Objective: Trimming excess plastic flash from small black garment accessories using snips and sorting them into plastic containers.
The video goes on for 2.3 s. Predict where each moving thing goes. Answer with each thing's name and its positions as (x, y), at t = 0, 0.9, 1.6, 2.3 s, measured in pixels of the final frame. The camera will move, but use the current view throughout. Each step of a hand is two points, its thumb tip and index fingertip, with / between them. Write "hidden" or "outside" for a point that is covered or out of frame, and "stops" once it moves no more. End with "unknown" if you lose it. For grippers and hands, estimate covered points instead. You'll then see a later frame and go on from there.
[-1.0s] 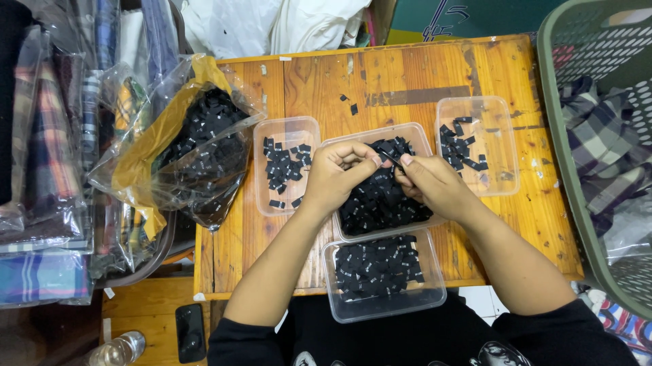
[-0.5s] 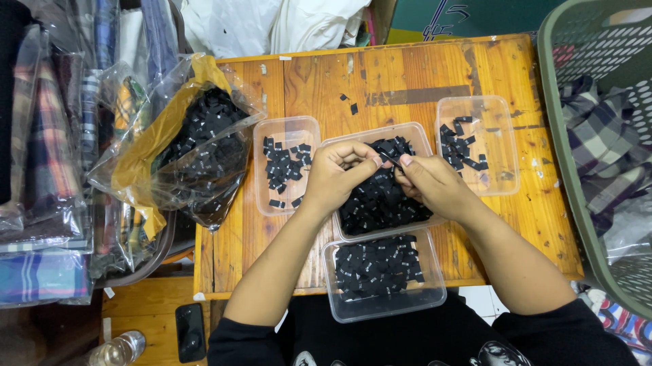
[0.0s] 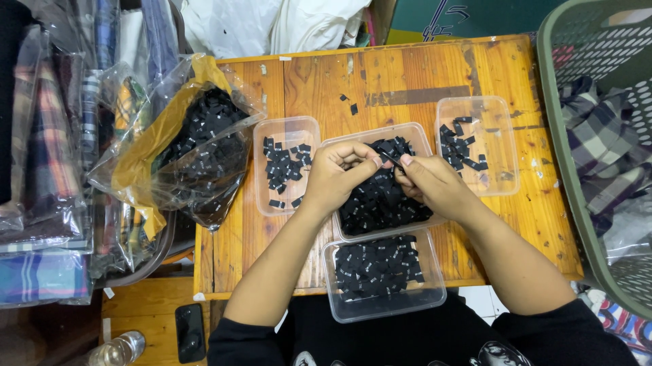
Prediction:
black thread snips: (397, 164) (414, 150) (434, 146) (423, 156)
left hand: (380, 161)/(382, 157) (384, 158)/(387, 155) (388, 157)/(396, 158) (397, 175)/(399, 171)
right hand: (402, 155)/(411, 192) (423, 142)/(403, 175) (404, 154)/(408, 148) (388, 165)/(387, 160)

